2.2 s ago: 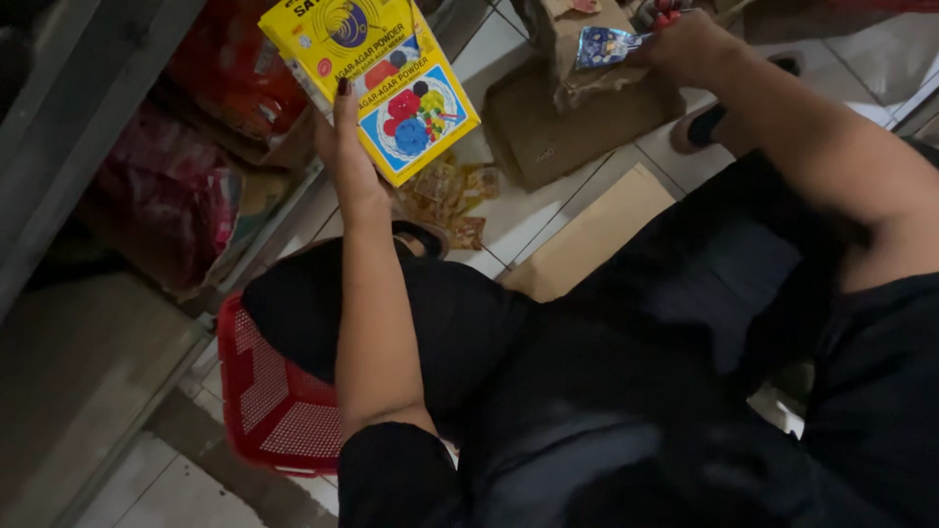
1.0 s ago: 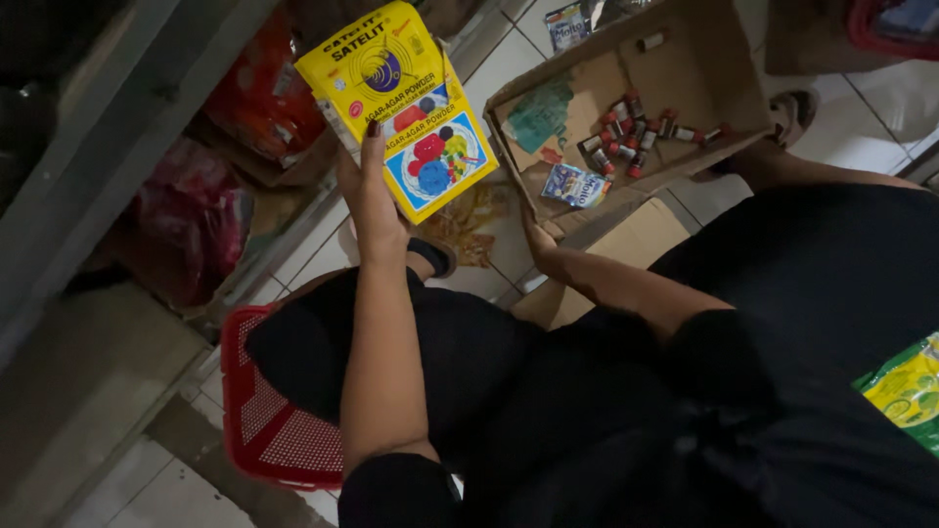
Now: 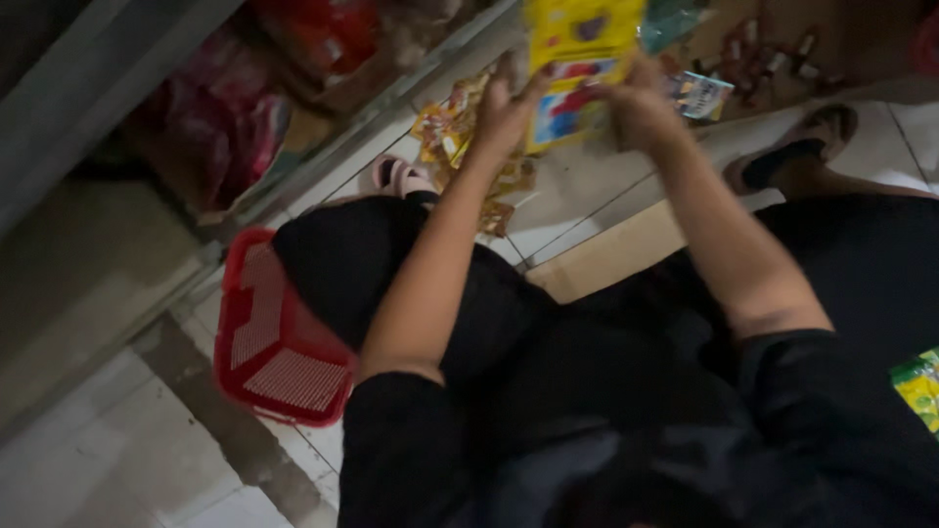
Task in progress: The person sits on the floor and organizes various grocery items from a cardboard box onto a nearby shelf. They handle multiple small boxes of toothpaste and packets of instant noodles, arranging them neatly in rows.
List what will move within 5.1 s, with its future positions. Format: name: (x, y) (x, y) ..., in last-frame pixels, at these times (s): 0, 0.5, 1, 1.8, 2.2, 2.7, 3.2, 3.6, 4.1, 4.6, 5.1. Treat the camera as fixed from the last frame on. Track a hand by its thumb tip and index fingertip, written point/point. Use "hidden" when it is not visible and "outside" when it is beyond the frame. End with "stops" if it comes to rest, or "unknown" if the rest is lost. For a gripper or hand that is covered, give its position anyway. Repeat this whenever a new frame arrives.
yellow agar-agar powder box: (578, 62) (744, 54) (721, 110) stops
bunch of yellow Masako sachets: (469, 147) (475, 159) (488, 127) (520, 122) (509, 135) (518, 150) (536, 138) (550, 145) (576, 162) (625, 93) (586, 105)
left hand: (541, 72)/(534, 56) (503, 95)/(497, 96) (499, 134)/(453, 112) (524, 129)/(508, 115) (505, 136)/(475, 119) (504, 122)/(490, 115) (474, 114)/(471, 77) (515, 111)/(506, 100) (539, 156)/(549, 163) (567, 114)/(595, 100) (574, 124)/(564, 94)
right hand: (590, 84)/(593, 51) (746, 51)/(809, 21) (538, 162)/(565, 129) (537, 124)/(547, 115) (526, 133)/(544, 118) (529, 131)/(532, 129) (557, 119)/(553, 120) (570, 125)/(562, 119) (589, 160)/(579, 150) (637, 103)/(641, 61) (637, 90)/(629, 69)

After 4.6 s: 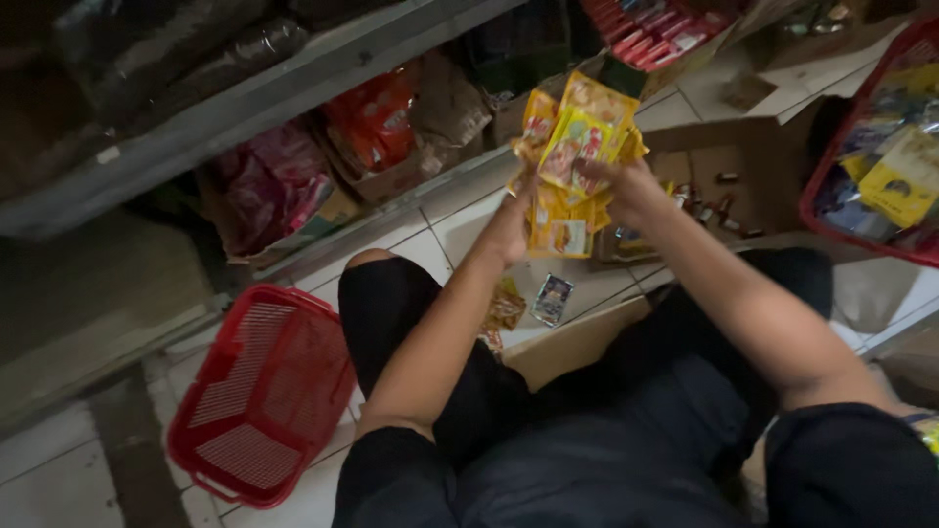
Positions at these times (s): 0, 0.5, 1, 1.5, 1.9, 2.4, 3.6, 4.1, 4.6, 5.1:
bunch of yellow Masako sachets: (577, 158) (548, 171) (495, 158) (487, 142) (491, 137) (492, 137) (458, 176) (526, 190) (652, 159) (664, 139)
blue Molto sachet: (552, 299) (552, 299) (552, 299) (545, 281) (521, 273) (490, 264) (539, 237) (644, 198) (811, 225) (813, 210)
small bunch of yellow sachets: (502, 311) (502, 311) (502, 311) (502, 311) (525, 230) (514, 260) (564, 240) (641, 124) (896, 143) (871, 212)
left hand: (530, 168)/(554, 165) (536, 178)/(530, 160) (499, 155)/(482, 141) (494, 155)/(469, 137) (503, 154)/(482, 139) (504, 153)/(482, 138) (464, 184)/(452, 166) (522, 194)/(522, 178) (646, 168)/(647, 138) (664, 144)/(672, 119)
right hand: (586, 169)/(590, 140) (590, 168)/(584, 153) (554, 266)/(546, 252) (551, 270)/(552, 263) (498, 254)/(500, 246) (491, 266)/(502, 257) (554, 237)/(552, 231) (638, 189)/(647, 171) (811, 211)/(831, 195) (809, 201)/(843, 187)

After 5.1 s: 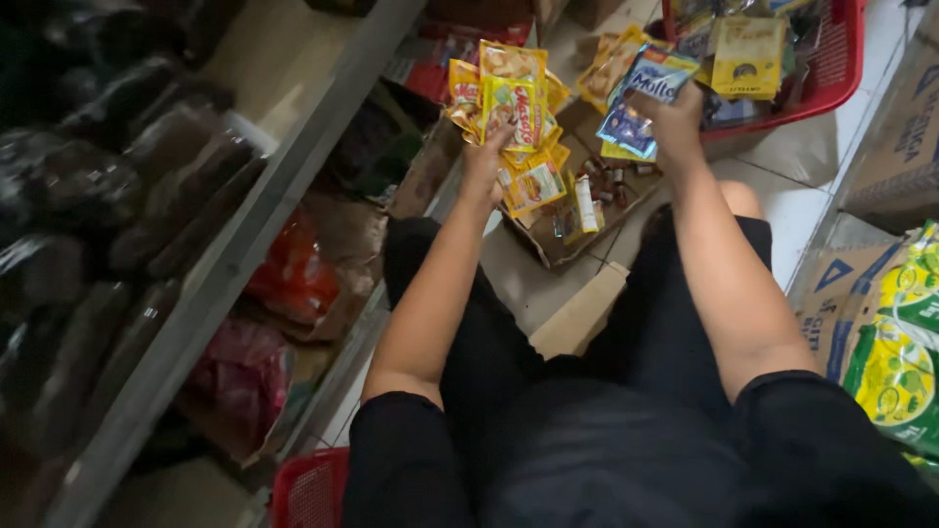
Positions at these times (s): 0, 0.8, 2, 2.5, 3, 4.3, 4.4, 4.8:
bunch of yellow Masako sachets: (511, 125) (534, 116) (531, 97) (540, 92) (535, 75) (569, 99) (566, 97) (560, 102)
blue Molto sachet: (646, 100) (669, 56) (671, 71) (642, 72) (583, 44) (573, 69) stops
small bunch of yellow sachets: (610, 70) (631, 62) (637, 66) (615, 81) hidden hidden hidden hidden
left hand: (512, 128)/(507, 109) (533, 114)/(531, 99) (529, 102)/(527, 88) (535, 97)/(532, 80) (533, 76)/(532, 64) (563, 105)/(564, 96) (564, 109)/(564, 97) (556, 106)/(559, 99)
right hand: (632, 95)/(646, 71) (650, 84)/(660, 60) (663, 84)/(671, 63) (638, 90)/(649, 71) (615, 106)/(624, 91) (618, 72)/(619, 61) (593, 86)/(604, 64) (578, 89)/(583, 71)

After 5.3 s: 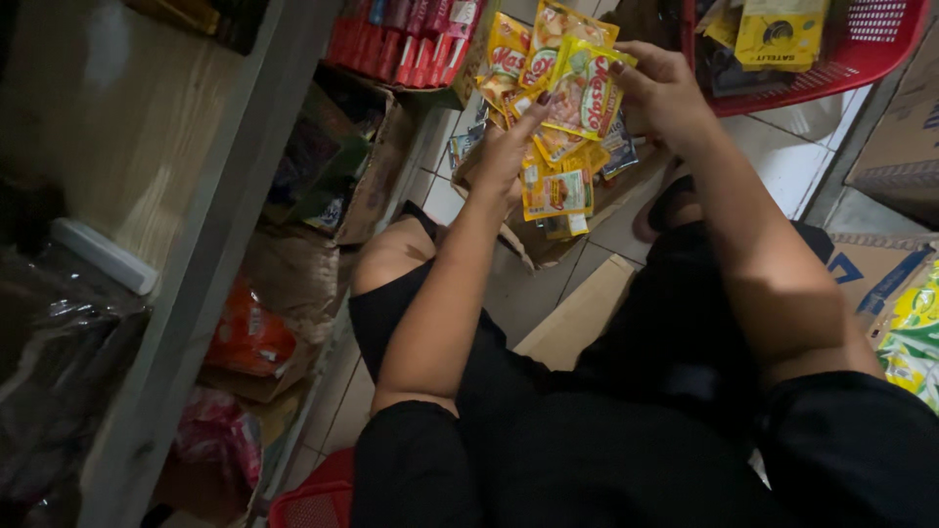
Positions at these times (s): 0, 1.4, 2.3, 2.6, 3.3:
bunch of yellow Masako sachets: (555, 110) (567, 128) stops
single yellow Masako sachet: hidden (666, 53) (671, 65) (587, 122) (635, 113)
left hand: (542, 106)/(545, 88) (569, 124)/(569, 110) (555, 113)/(556, 100) (546, 110)/(556, 98) (557, 119)/(557, 104)
right hand: (615, 72)/(606, 53) (706, 33)/(730, 1) (684, 75)/(687, 66) (644, 137)/(594, 131) (648, 107)/(642, 92)

